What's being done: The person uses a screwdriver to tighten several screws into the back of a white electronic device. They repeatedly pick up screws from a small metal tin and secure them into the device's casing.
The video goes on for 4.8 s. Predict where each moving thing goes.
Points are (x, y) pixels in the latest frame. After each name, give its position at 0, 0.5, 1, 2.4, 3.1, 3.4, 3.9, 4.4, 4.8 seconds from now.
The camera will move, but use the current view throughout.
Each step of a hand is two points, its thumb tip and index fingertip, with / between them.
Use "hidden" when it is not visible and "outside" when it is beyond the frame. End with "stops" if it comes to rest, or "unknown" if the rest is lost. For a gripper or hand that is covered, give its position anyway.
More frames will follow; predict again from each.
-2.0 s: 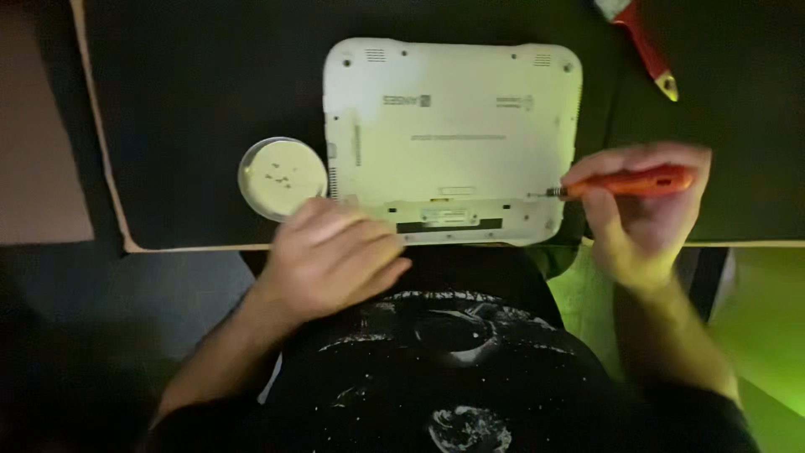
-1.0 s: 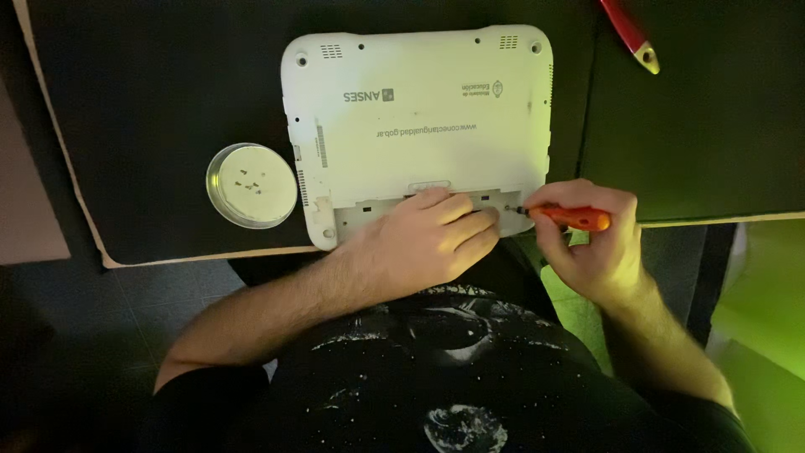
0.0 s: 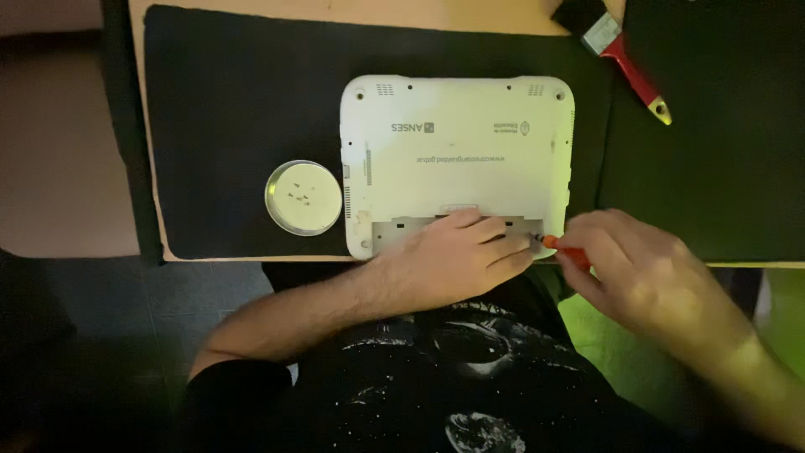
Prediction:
orange screwdriver: (563, 249) (556, 245) (558, 244) (552, 246) (544, 239) (561, 245) (443, 232) (324, 185) (324, 184)
left hand: (495, 258)/(529, 253) (498, 260)/(528, 252) (493, 256)/(526, 250) (497, 258)/(526, 253) (498, 255)/(514, 253) (501, 272)/(500, 282) (261, 224)/(256, 235) (249, 212)/(250, 213) (259, 210)/(255, 210)
right hand: (563, 255)/(573, 244) (573, 251)/(588, 255) (563, 263)/(611, 265) (570, 253)/(585, 260) (555, 248)/(580, 252) (566, 258)/(583, 257) (433, 248)/(434, 230) (315, 191)/(309, 178) (316, 189)/(311, 174)

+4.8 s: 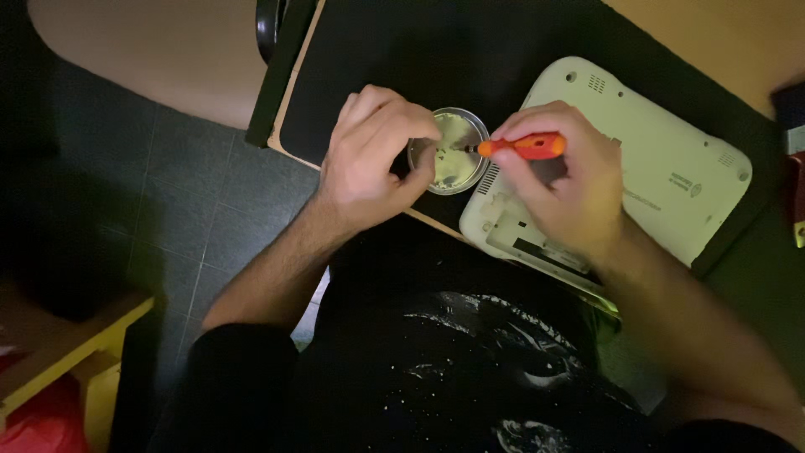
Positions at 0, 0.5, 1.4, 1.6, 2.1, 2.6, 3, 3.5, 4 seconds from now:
orange screwdriver: (513, 147) (529, 132) (531, 138) (528, 141) (565, 141) (604, 244) (606, 247) (606, 252) (617, 261)
tiny screw: hidden (460, 145) (458, 152) (456, 153) (489, 154) (528, 232) (537, 228) (543, 232) (554, 238)
left hand: (424, 140)/(434, 138) (453, 151)/(452, 136) (458, 154)/(447, 147) (457, 155)/(445, 148) (426, 143)/(411, 140) (496, 260)/(480, 247) (515, 251)/(515, 242) (500, 247)/(509, 246) (509, 234)/(506, 245)
right hand: (498, 148)/(509, 131) (523, 127)/(535, 118) (519, 139)/(532, 126) (515, 141)/(529, 126) (561, 140)/(567, 123) (593, 247)/(626, 236) (597, 246)/(633, 242) (592, 244)/(632, 242) (604, 250)/(639, 253)

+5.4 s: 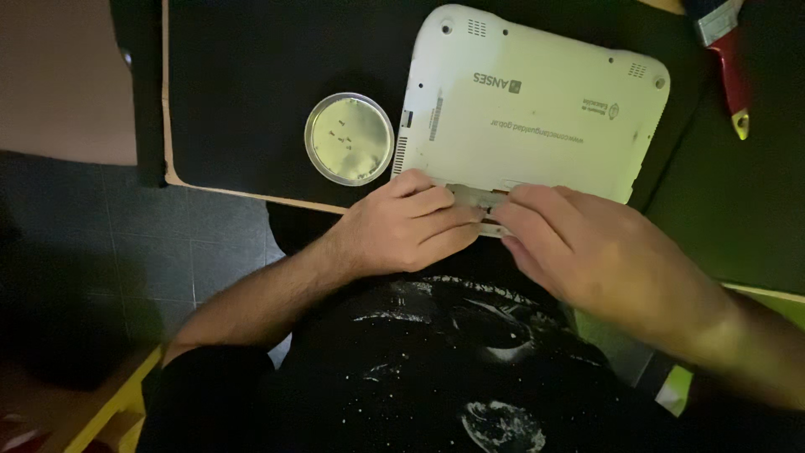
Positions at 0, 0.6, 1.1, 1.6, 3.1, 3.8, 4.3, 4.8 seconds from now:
right hand: (508, 236)/(501, 212) (530, 226)/(494, 221) (550, 218)/(522, 238) (546, 212)/(542, 254) (532, 215)/(535, 235) (546, 222)/(538, 236) (522, 215)/(544, 237) (526, 222)/(536, 239)

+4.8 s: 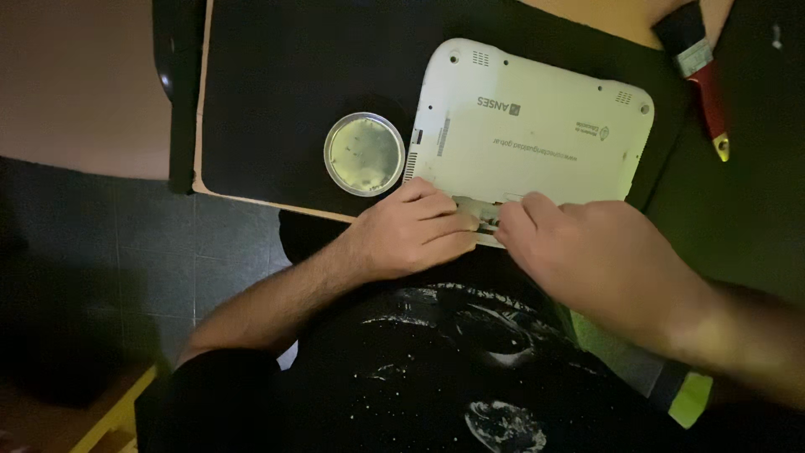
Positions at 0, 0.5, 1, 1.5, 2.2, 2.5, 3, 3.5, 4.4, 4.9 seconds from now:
orange screwdriver: (494, 225) (487, 225) (489, 225) (491, 225) (485, 223) (489, 224) (488, 225) (486, 226) (395, 158) (393, 155)
left hand: (473, 228)/(467, 235) (472, 232)/(468, 235) (474, 226)/(470, 236) (474, 226)/(471, 234) (476, 227)/(471, 233) (475, 231)/(475, 233) (475, 226)/(470, 234) (458, 256)/(447, 252) (365, 189)/(325, 153) (373, 199)/(334, 161)
right hand: (527, 231)/(537, 246) (536, 241)/(523, 244) (527, 226)/(528, 249) (532, 226)/(539, 251) (523, 233)/(524, 251) (526, 237)/(522, 249) (533, 235)/(524, 257) (527, 240)/(518, 252) (378, 167)/(384, 147) (377, 168)/(380, 150)

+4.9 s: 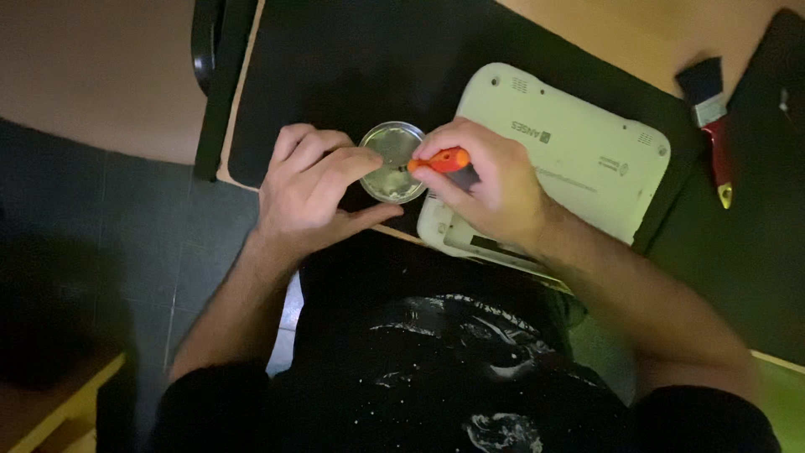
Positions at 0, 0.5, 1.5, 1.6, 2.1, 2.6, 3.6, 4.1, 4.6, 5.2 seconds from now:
orange screwdriver: (433, 162) (469, 143) (464, 148) (465, 148) (521, 189) (499, 231) (497, 231) (462, 233) hidden hidden
tiny screw: hidden (409, 174) (409, 171) (409, 171) (459, 205) (453, 228) (453, 227) hidden hidden hidden
left hand: (403, 202)/(374, 161) (405, 186)/(379, 155) (409, 159)/(402, 166) (410, 163)/(400, 168) (420, 218)/(403, 201) (451, 252)/(438, 244) (450, 251)/(444, 251) (449, 250)/(448, 250) (456, 252)/(450, 246) (451, 253)/(444, 246)
right hand: (414, 173)/(421, 156) (460, 144)/(467, 133) (451, 152)/(460, 140) (451, 153)/(462, 139) (508, 183)/(517, 174) (478, 231)/(503, 219) (474, 226)/(492, 218) (475, 234)/(486, 235) (497, 252)/(472, 229) (476, 259)/(490, 253)

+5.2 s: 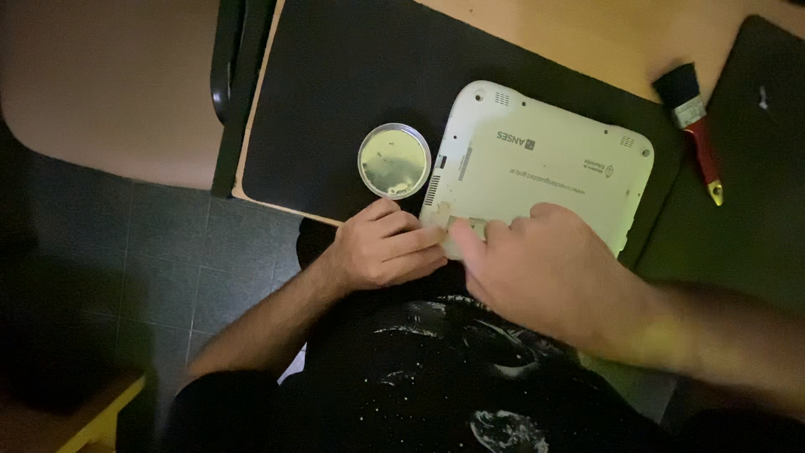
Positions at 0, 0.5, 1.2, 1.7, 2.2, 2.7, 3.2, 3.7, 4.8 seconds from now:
orange screwdriver: hidden (463, 235) (462, 238) (462, 237) (452, 235) (474, 242) (498, 251) (658, 239) hidden
small round metal tin: (394, 161) (394, 161) (394, 161) (394, 161) (394, 161) (394, 161) (394, 161) (392, 146) (340, 117)
left hand: (447, 253)/(439, 246) (450, 249)/(439, 247) (448, 253)/(440, 247) (449, 252)/(438, 248) (449, 251)/(440, 246) (449, 253)/(441, 246) (432, 235)/(428, 236) (410, 174)/(407, 181) (442, 219)/(426, 188)
right hand: (471, 258)/(483, 251) (463, 236)/(509, 255) (484, 251)/(495, 249) (481, 249)/(503, 251) (495, 241)/(492, 255) (491, 242)/(486, 253) (492, 260)/(482, 247) (655, 245)/(674, 230) (551, 184)/(580, 127)

